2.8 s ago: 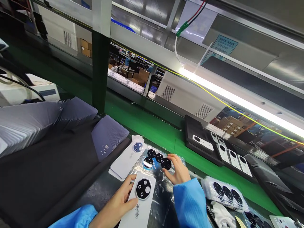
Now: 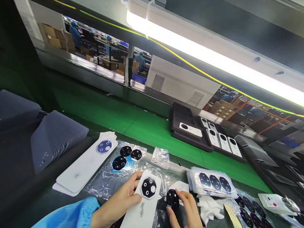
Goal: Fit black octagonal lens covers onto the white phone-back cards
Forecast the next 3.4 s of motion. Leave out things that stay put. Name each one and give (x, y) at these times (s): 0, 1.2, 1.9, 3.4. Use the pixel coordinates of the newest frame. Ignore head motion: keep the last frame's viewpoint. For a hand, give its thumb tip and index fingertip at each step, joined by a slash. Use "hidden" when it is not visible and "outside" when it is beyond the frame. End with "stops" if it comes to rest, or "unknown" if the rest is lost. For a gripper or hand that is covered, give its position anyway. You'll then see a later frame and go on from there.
black octagonal lens cover: (172, 199) (172, 200) (172, 200) (141, 201)
white phone-back card: (143, 205) (143, 205) (143, 206) (132, 220)
left hand: (145, 199)/(149, 173) (146, 198)/(147, 172) (146, 200)/(147, 171) (129, 218)/(141, 184)
right hand: (172, 205)/(174, 191) (172, 206)/(174, 191) (172, 206)/(174, 191) (143, 212)/(141, 189)

